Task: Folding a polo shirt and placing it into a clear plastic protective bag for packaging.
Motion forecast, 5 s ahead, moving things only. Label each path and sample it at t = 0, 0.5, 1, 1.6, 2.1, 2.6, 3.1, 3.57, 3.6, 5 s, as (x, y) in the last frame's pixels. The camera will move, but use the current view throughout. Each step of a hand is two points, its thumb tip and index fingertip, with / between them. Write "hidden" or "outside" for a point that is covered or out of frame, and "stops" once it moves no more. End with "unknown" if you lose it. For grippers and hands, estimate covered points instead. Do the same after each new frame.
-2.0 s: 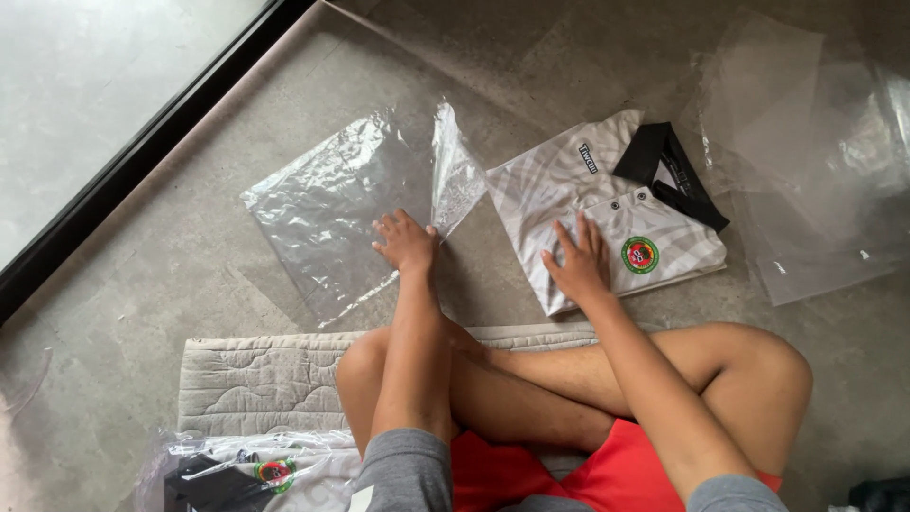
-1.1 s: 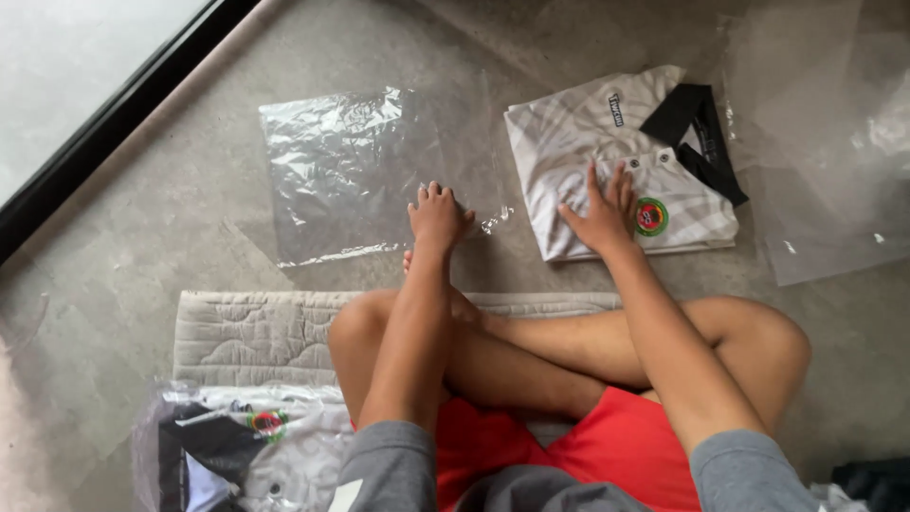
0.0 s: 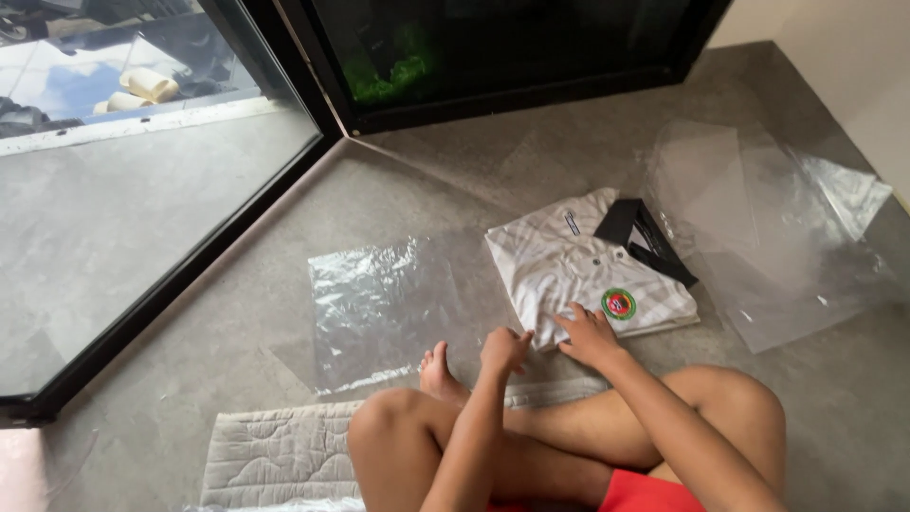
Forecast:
white polo shirt with black collar: (590, 266) (583, 270) (586, 269) (591, 271) (591, 274) (594, 283) (598, 287) stops
clear plastic bag: (415, 306) (415, 306) (415, 306) (415, 306) (415, 306) (415, 306) (408, 316) (396, 319) (391, 318) (423, 311)
left hand: (530, 334)/(521, 356) (539, 340)/(528, 353) (546, 340)/(535, 354) (551, 346)/(545, 364) (548, 329)/(545, 348) (533, 313)/(537, 324) (509, 339)/(498, 324) (496, 336)/(486, 330) (491, 335)/(484, 330) (506, 322)/(506, 320)
right hand: (561, 344)/(555, 319) (547, 350)/(546, 328) (519, 270)/(507, 252) (523, 247)/(515, 231) (552, 254)/(545, 239) (558, 327)/(553, 310) (558, 316)/(559, 302) (564, 313)/(568, 300) (564, 313)/(568, 300) (570, 303)/(572, 291)

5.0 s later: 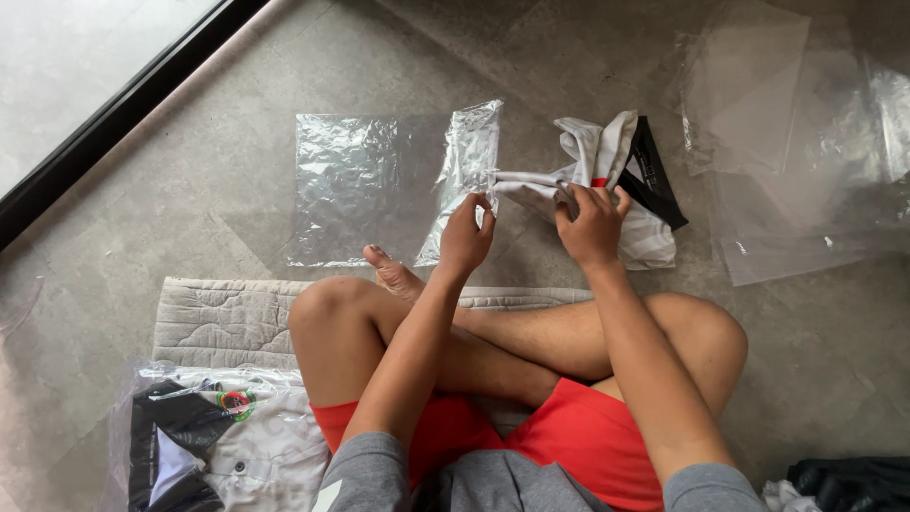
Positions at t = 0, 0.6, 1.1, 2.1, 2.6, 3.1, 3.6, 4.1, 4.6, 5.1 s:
white polo shirt with black collar: (601, 188) (598, 189) (597, 190) (597, 180) (573, 177) (569, 182) (554, 182) (547, 178) (536, 162) (537, 159)
clear plastic bag: (394, 186) (421, 183) (414, 181) (425, 168) (415, 156) (412, 155) (404, 148) (398, 138) (385, 124) (390, 134)
left hand: (487, 213)/(487, 211) (503, 215)/(506, 213) (507, 214)/(506, 212) (514, 201)/(515, 201) (516, 198)/(515, 191) (515, 201)/(517, 191) (517, 206)/(515, 183) (517, 198)/(513, 196) (514, 185)/(507, 177) (513, 191)/(508, 183)
right hand: (562, 203)/(567, 189) (546, 213)/(546, 198) (560, 203)/(563, 188) (546, 197)/(547, 181) (527, 191)/(527, 185) (532, 206)/(527, 191) (520, 218)/(527, 206) (529, 190)/(527, 181) (508, 127)/(506, 93) (483, 180)/(472, 153)

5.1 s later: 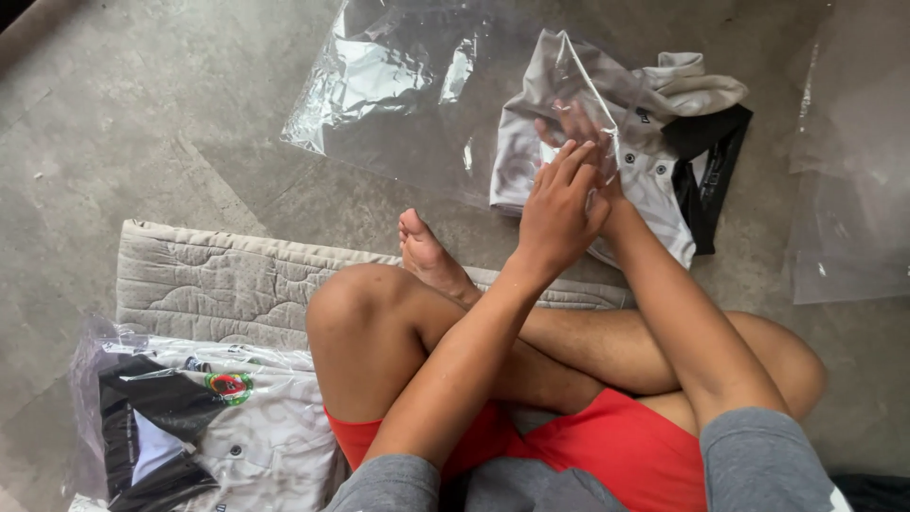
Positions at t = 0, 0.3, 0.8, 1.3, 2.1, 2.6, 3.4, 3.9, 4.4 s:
white polo shirt with black collar: (619, 145) (613, 163) (603, 169) (602, 179) (609, 196) (582, 180) (600, 187) (574, 198) (574, 198)
clear plastic bag: (458, 100) (458, 113) (454, 142) (460, 147) (463, 151) (453, 147) (452, 147) (442, 158) (442, 158)
left hand: (597, 196)/(595, 186) (594, 212)/(590, 205) (590, 213)/(586, 209) (594, 229)/(583, 215) (572, 258)/(577, 231) (567, 252)/(573, 226) (569, 248)/(573, 223) (566, 219)/(568, 184) (568, 216)/(566, 175)
right hand: (537, 154)/(534, 120) (551, 182)/(536, 150) (551, 179)/(528, 146) (566, 213)/(570, 166) (649, 228)/(670, 188) (629, 215)/(668, 182) (631, 218)/(670, 172) (616, 246)/(619, 188) (606, 237)/(602, 181)

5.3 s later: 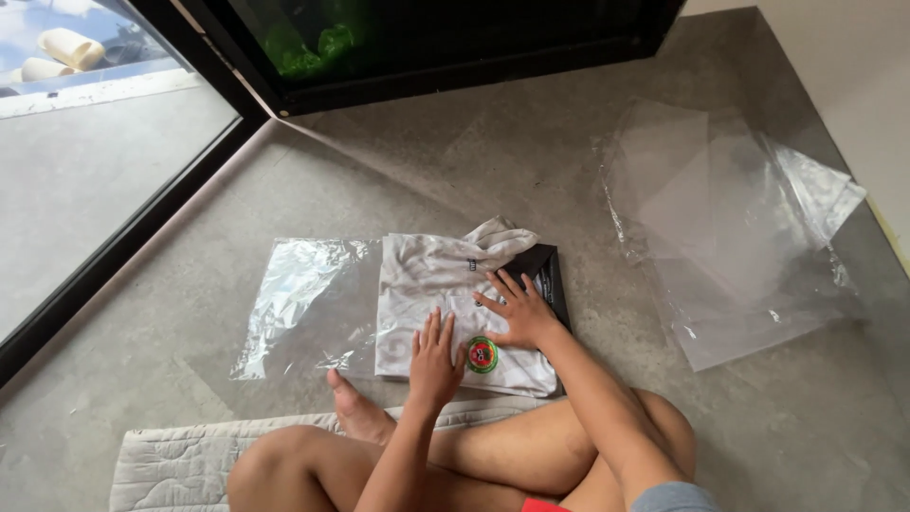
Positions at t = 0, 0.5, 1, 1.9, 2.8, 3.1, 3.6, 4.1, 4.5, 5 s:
white polo shirt with black collar: (466, 309) (479, 315) (472, 304) (503, 295) (494, 293) (493, 297) (487, 296) stops
clear plastic bag: (358, 309) (358, 309) (358, 309) (457, 218) (462, 216) (462, 216) (456, 214) stops
left hand: (464, 346)/(451, 314) (437, 393)/(431, 392) (451, 369)/(447, 380) (458, 314)/(435, 311) (446, 340)/(440, 340) (432, 339)/(428, 340) (430, 339)/(424, 344) (429, 338)/(424, 342) (427, 336)/(423, 342) (431, 336)/(408, 327)
right hand: (491, 337)/(475, 296) (528, 276)/(532, 242) (504, 255)/(511, 218) (553, 312)/(583, 307) (558, 311)/(585, 300) (559, 310)/(582, 300) (559, 304)/(579, 304) (559, 306)/(582, 302) (563, 300)/(578, 297) (555, 307)/(579, 283)

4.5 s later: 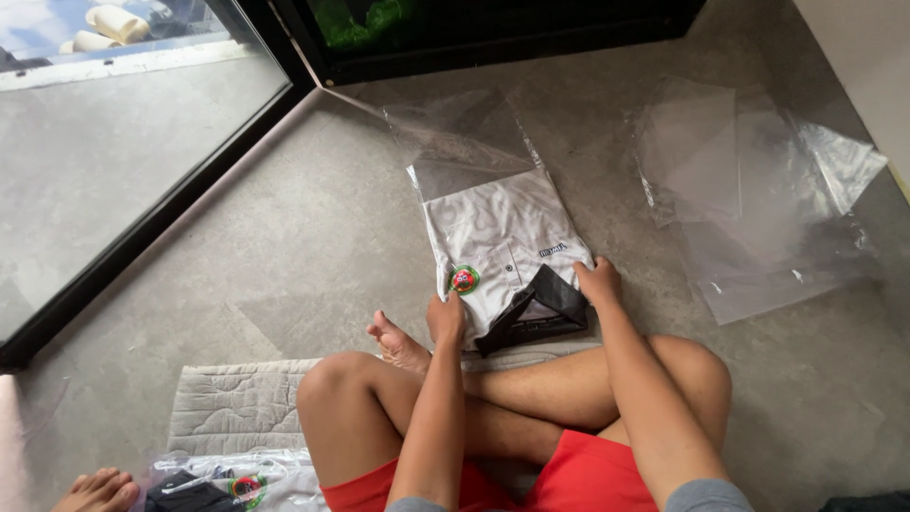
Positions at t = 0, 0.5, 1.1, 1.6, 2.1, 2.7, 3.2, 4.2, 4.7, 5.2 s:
left hand: (454, 295)/(448, 302) (458, 293)/(436, 286) (465, 281)/(455, 270) (458, 281)/(450, 265) (449, 264)/(443, 267) (448, 267)/(443, 268) (448, 268)/(444, 268) (460, 289)/(444, 282) (455, 290)/(445, 289) (459, 294)/(438, 283)
right hand: (577, 265)/(591, 265) (573, 266)/(595, 245) (503, 322)/(506, 287) (506, 308)/(518, 273) (503, 324)/(515, 279) (503, 324)/(512, 276) (503, 319)/(509, 271) (560, 275)/(583, 256) (553, 285)/(575, 273) (548, 287)/(574, 282)

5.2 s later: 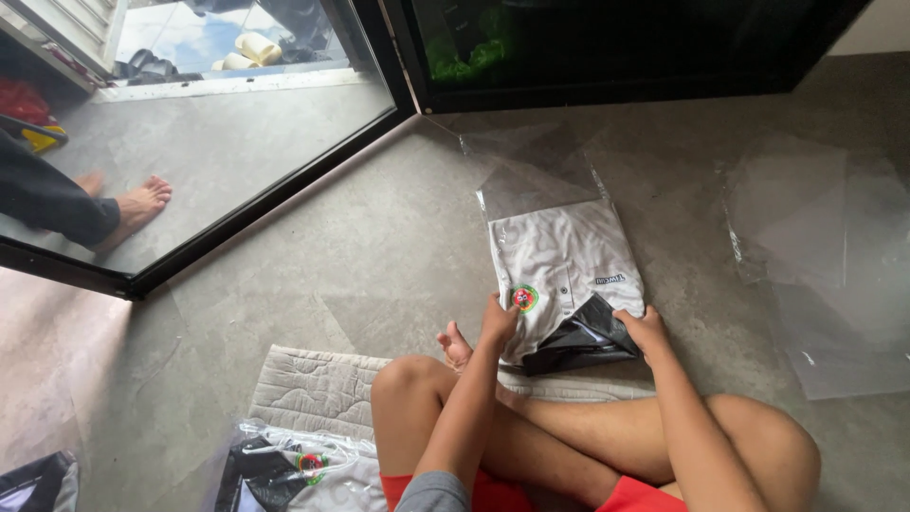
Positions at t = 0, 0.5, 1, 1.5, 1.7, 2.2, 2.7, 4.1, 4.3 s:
clear plastic bag: (546, 210) (545, 215) (545, 212) (545, 211) (545, 212) (540, 211) (531, 205) (530, 210) (528, 215)
left hand: (519, 306)/(499, 295) (516, 305)/(493, 284) (511, 301)/(502, 283) (510, 299)/(504, 282) (509, 300)/(501, 283) (519, 300)/(510, 268) (536, 300)/(532, 275) (491, 280)/(487, 284) (492, 279)/(487, 287)
right hand: (610, 312)/(637, 311) (609, 315)/(636, 313) (610, 314)/(636, 312) (608, 316)/(633, 312) (611, 314)/(635, 307) (584, 309)/(608, 281) (547, 333)/(556, 293) (618, 274)/(640, 266) (616, 263)/(628, 253)

